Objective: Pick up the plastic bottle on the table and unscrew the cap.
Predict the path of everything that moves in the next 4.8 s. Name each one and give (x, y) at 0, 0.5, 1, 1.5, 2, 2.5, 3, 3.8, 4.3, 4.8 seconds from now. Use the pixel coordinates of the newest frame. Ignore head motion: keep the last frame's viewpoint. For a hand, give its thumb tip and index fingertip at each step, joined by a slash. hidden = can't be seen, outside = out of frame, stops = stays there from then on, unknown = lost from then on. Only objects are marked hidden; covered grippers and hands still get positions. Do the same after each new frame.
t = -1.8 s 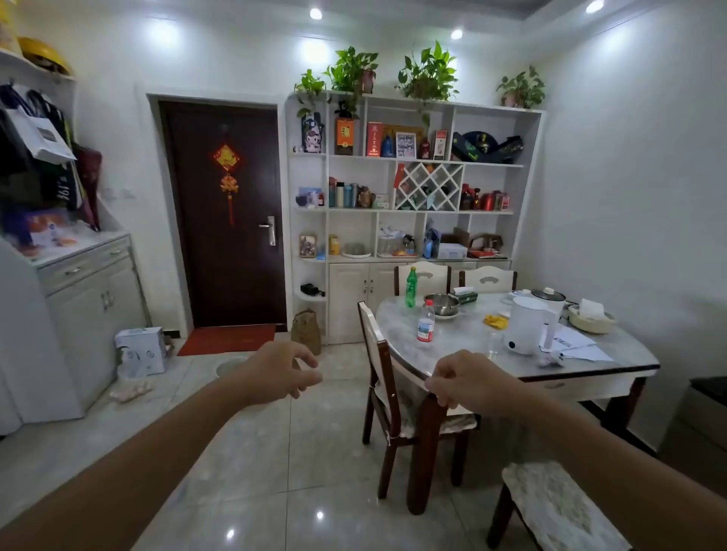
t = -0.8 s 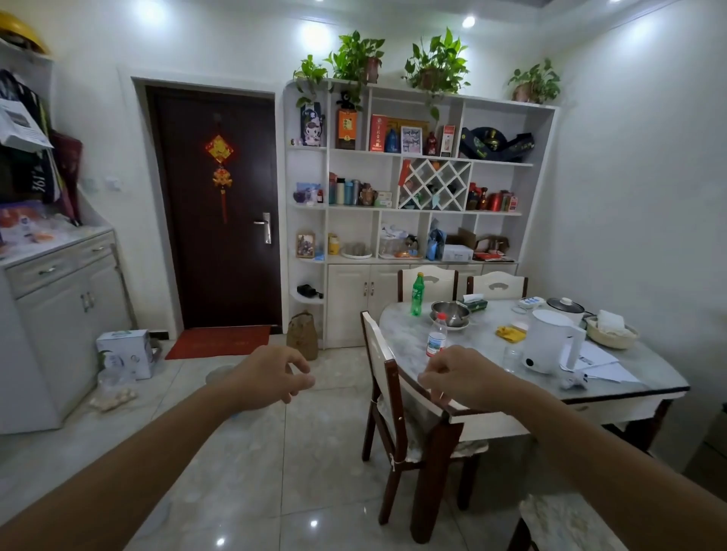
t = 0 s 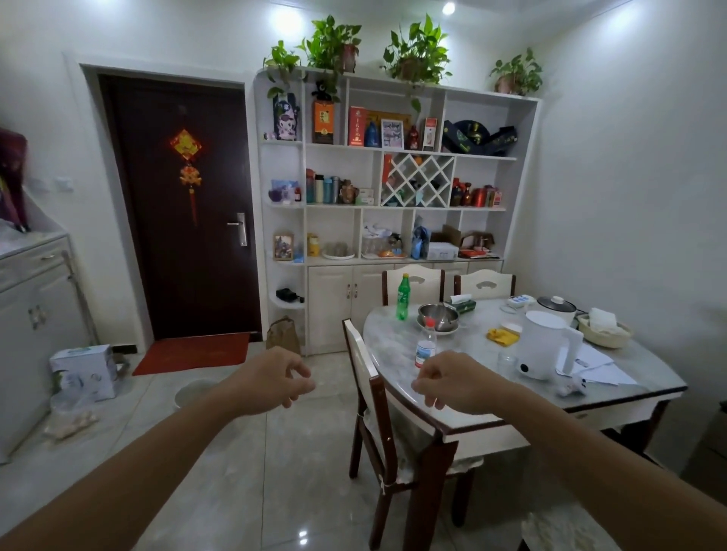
clear plastic bottle with red and white label: (425, 349) (425, 349) (425, 349) (425, 349) (425, 350) (425, 333) (423, 326) (421, 327) (422, 326) (425, 333)
red bottle cap: (431, 323) (431, 323) (431, 323) (431, 323) (430, 322) (425, 296) (422, 292) (418, 286) (418, 286) (420, 292)
left hand: (315, 382)/(311, 375) (334, 320)/(332, 319) (369, 298)/(368, 300) (411, 303)/(414, 298) (428, 324)/(436, 319) (431, 296)/(426, 295) (427, 283)/(413, 283) (426, 286)/(416, 289) (415, 287)/(427, 283) (419, 292)/(421, 288)
right hand: (410, 382)/(417, 393) (397, 331)/(403, 339) (408, 312)/(412, 319) (417, 319)/(434, 322) (413, 337)/(430, 332) (413, 320)/(419, 315) (409, 309)/(419, 304) (407, 313)/(418, 306) (409, 312)/(420, 307) (411, 315)/(422, 313)

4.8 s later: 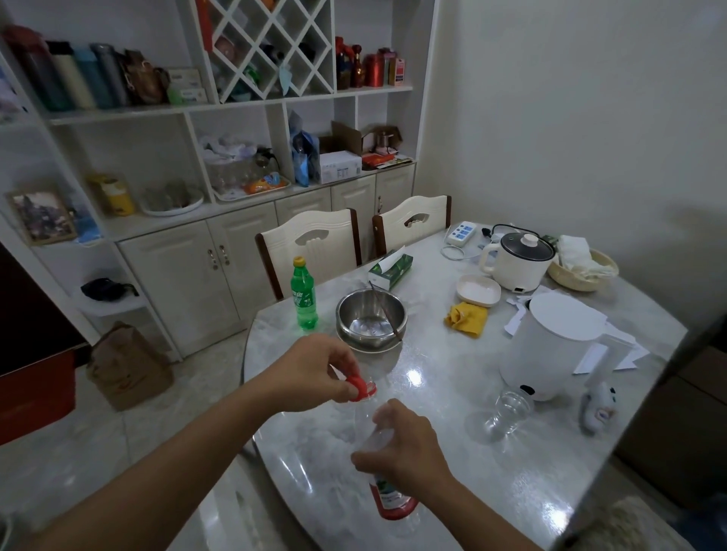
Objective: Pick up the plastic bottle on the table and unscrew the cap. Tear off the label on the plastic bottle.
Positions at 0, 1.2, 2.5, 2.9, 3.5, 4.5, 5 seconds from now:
clear plastic bottle with red and white label: (383, 459) (396, 467) (377, 465) (372, 476) (376, 446) (367, 427) (398, 439)
red bottle cap: (357, 389) (351, 475) (347, 480) stops
left hand: (355, 390)/(357, 375) (341, 492)/(345, 478) (380, 431)/(376, 405) (378, 429)/(373, 425) (385, 444)/(385, 427) (373, 418)/(369, 405) (400, 425)/(395, 414)
right hand: (346, 459)/(367, 420) (367, 475)/(385, 443) (371, 446)/(372, 415) (369, 436)/(375, 432) (373, 399)/(380, 412) (346, 460)/(349, 442) (375, 470)/(379, 457)

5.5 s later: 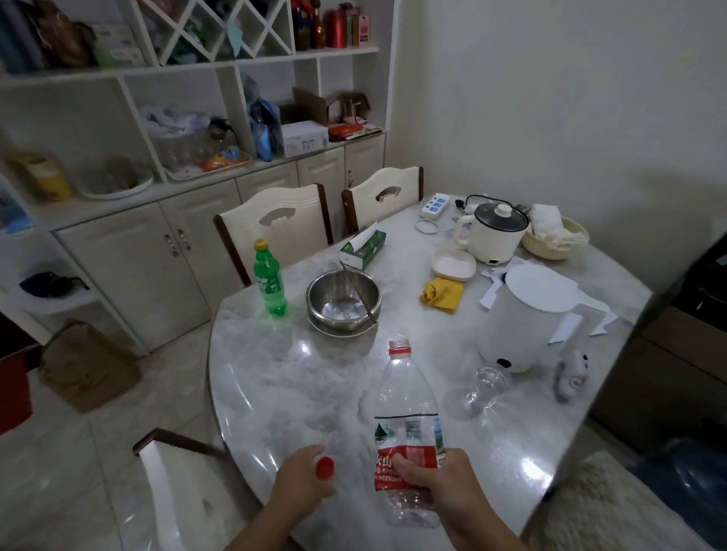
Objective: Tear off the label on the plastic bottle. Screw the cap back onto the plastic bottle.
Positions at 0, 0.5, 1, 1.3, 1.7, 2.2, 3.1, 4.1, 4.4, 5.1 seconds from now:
clear plastic bottle with red and white label: (407, 436) (412, 444) (397, 446) (380, 459) (381, 460) (382, 456) (375, 465) (378, 459) (379, 472) (370, 473)
red bottle cap: (325, 467) (327, 463) (324, 377) (338, 355) (343, 369) (340, 370) (338, 373) (339, 373) (338, 381) (326, 382)
left hand: (336, 493)/(325, 452) (335, 470)/(330, 460) (323, 370)/(324, 366) (335, 356)/(338, 350) (337, 373)/(336, 363) (336, 374)/(342, 360) (339, 365)/(348, 375) (341, 359)/(345, 369) (340, 365)/(349, 377) (323, 367)/(333, 370)
right hand: (387, 480)/(389, 464) (395, 480)/(398, 464) (384, 490)/(390, 477) (372, 499)/(379, 491) (380, 498)/(388, 498) (381, 506)/(386, 496) (368, 516)/(370, 497) (370, 509)/(370, 490) (371, 520)/(363, 494) (371, 522)/(356, 494)

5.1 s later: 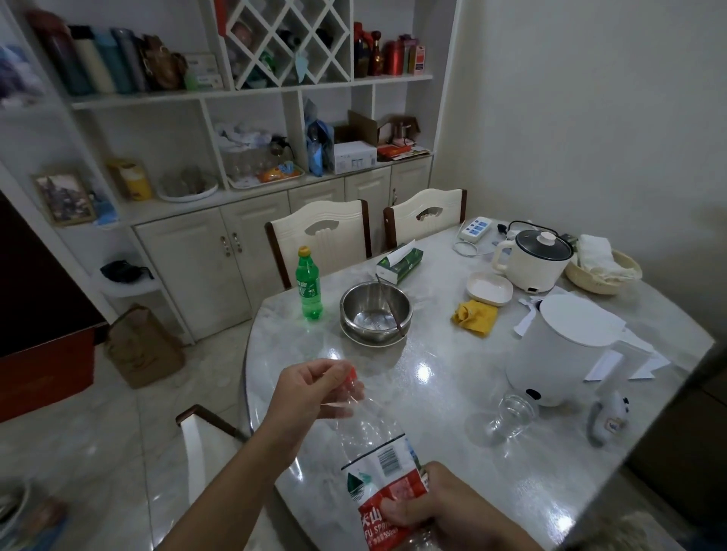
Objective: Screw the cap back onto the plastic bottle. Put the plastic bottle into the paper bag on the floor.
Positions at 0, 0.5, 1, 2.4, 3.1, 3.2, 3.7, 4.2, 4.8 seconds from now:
clear plastic bottle with red and white label: (379, 468) outside outside outside (23, 229) (38, 246) (89, 300) stops
red bottle cap: (348, 375) (150, 401) outside outside (58, 276) (72, 289) (117, 329) (136, 331) hidden
left hand: (347, 363)/(356, 369) (164, 413)/(163, 388) outside (0, 232)/outside (66, 278)/(60, 270) (78, 290)/(72, 284) (122, 324)/(115, 327) (110, 327)/(111, 329) (63, 281)/(67, 282)
right hand: (376, 514)/(365, 488) (228, 538)/(231, 517) outside (31, 254)/(26, 248) (88, 283)/(83, 280) (97, 294)/(94, 292) (130, 330)/(130, 331) (126, 326)/(126, 325) (91, 277)/(95, 279)

